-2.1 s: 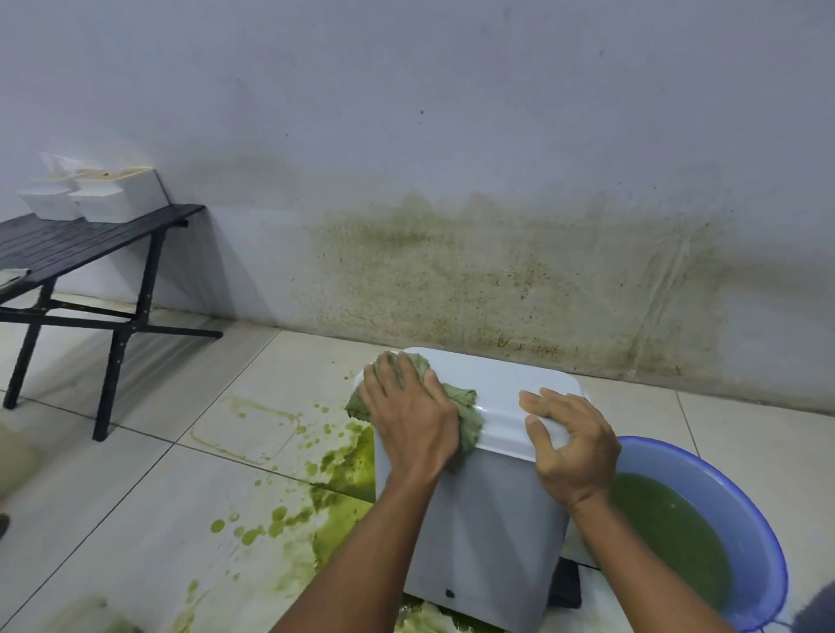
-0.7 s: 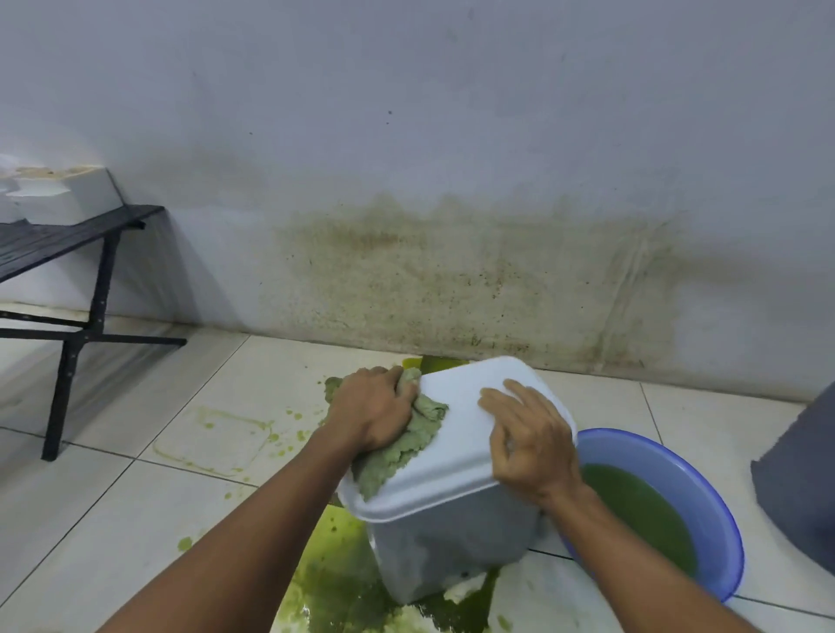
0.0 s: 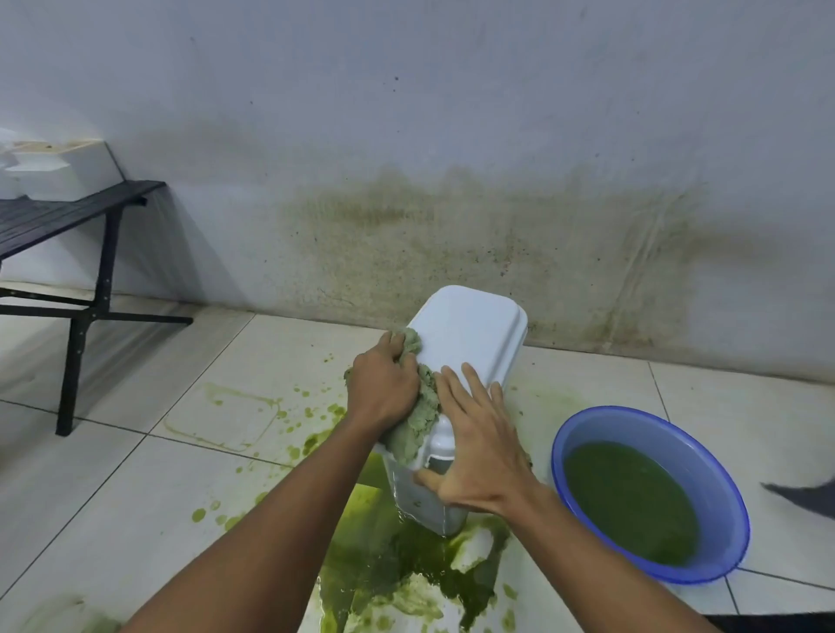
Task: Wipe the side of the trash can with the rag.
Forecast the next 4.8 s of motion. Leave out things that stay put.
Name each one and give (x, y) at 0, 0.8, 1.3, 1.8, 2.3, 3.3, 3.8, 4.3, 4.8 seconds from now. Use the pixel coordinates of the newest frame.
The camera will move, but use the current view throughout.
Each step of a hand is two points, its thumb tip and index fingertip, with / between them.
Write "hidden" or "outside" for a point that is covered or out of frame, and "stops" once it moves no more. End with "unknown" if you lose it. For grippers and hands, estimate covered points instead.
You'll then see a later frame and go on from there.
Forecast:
gray trash can with white lid: (450, 405) (463, 391) (464, 374) stops
green-stained rag: (411, 398) (456, 323) (449, 359) (450, 442) (474, 486) (476, 439) (480, 440) (466, 400) (480, 430)
left hand: (406, 352)/(401, 335) (454, 314)/(422, 279) (469, 369)/(432, 335) (467, 473)/(465, 426) (478, 522)/(507, 487) (496, 465)/(502, 414) (507, 469)/(517, 422) (469, 404)/(479, 361) (502, 449)/(514, 406)
right hand: (414, 463)/(436, 372) (477, 302)/(474, 272) (457, 268)/(476, 259) (455, 265)/(471, 257) (465, 268)/(477, 259) stops

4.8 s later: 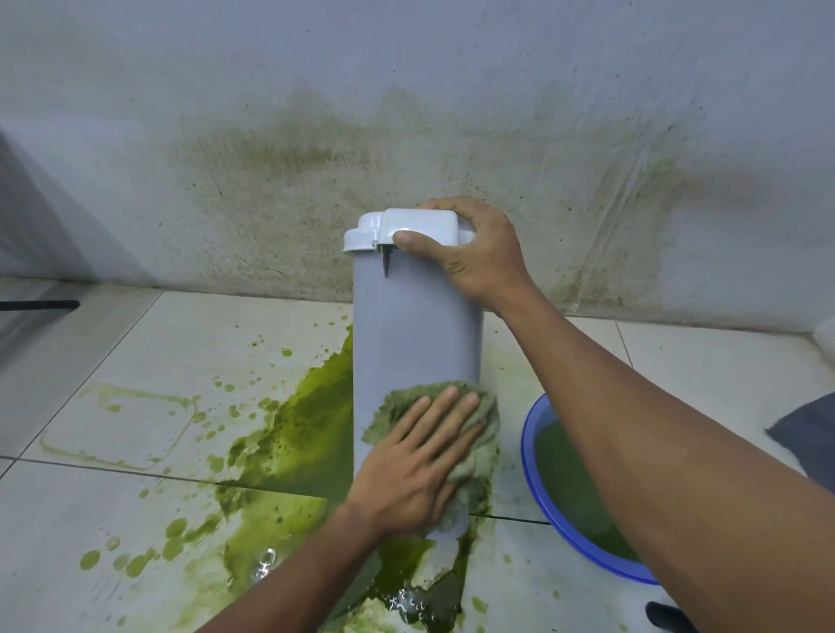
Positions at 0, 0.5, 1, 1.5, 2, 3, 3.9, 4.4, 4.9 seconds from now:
gray trash can with white lid: (416, 368) (411, 373) (404, 372) (399, 376) (404, 371) (388, 446) (379, 449) (414, 433) (426, 417)
green-stained rag: (437, 441) (431, 357) (418, 394) (382, 457) (407, 380) (375, 322) (326, 416) (325, 342) (356, 319)
left hand: (465, 464)/(479, 408) (470, 369)/(455, 307) (437, 399)/(428, 340) (371, 443)/(339, 424) (443, 377)/(381, 336) (402, 315)/(398, 322) (386, 476)/(359, 369) (370, 331)/(366, 306) (408, 313)/(377, 276)
right hand: (399, 229)/(423, 211) (398, 229)/(422, 215) (395, 229)/(418, 212) (393, 233)/(417, 215) (393, 231)/(419, 212) (309, 480)/(367, 388) (377, 326)/(379, 288) (469, 331)/(467, 310) (484, 323)/(468, 300)

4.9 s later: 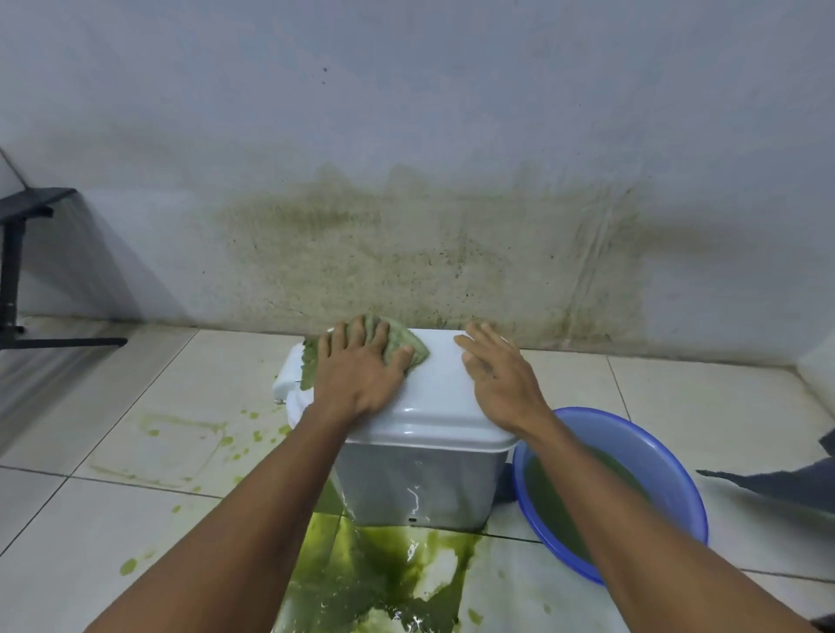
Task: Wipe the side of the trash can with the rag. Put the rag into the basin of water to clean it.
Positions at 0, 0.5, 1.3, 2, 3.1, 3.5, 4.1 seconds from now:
gray trash can with white lid: (420, 428) (401, 429) stops
green-stained rag: (365, 350) (367, 370) (475, 390) (505, 408) (592, 483) (600, 509) (586, 548)
left hand: (406, 345)/(383, 315) (404, 382)/(392, 344) (532, 411)/(522, 369) (518, 311)/(549, 366) (569, 428)/(596, 437) (551, 491)/(570, 491) (546, 511)/(564, 512)
right hand: (468, 352)/(456, 334) (482, 346)/(472, 325) (514, 362)/(505, 341) (539, 366)/(540, 344) (640, 435)/(621, 421) (662, 473)/(668, 459) (639, 548)/(633, 547)

